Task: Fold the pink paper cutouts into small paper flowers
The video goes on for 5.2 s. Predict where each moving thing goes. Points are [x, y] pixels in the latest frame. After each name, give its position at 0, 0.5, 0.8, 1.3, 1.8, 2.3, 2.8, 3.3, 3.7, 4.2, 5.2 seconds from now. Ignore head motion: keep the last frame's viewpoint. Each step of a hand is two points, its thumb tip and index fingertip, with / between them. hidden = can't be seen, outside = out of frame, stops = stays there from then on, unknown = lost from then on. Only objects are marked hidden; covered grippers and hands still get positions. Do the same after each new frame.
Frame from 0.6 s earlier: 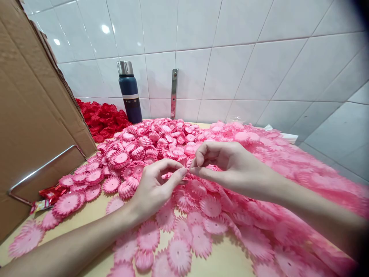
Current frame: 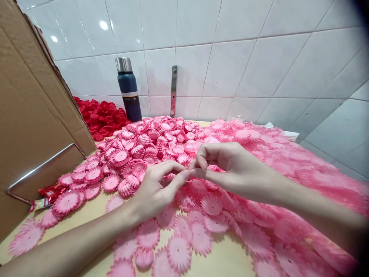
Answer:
left hand: [189, 174]/[193, 179] [186, 172]/[191, 180] [188, 173]/[191, 181] [188, 172]/[190, 177] [184, 170]/[187, 176] [183, 172]/[187, 176] [184, 172]/[189, 176] [185, 174]/[189, 177] [182, 170]/[185, 173] [184, 171]/[188, 173] [186, 173]/[189, 176]
right hand: [196, 173]/[206, 174] [194, 172]/[204, 173] [195, 173]/[199, 170] [195, 174]/[202, 169] [197, 173]/[203, 171] [193, 172]/[197, 169] [192, 174]/[197, 169] [198, 174]/[200, 168] [199, 172]/[201, 166] [194, 169]/[199, 167] [197, 173]/[200, 169]

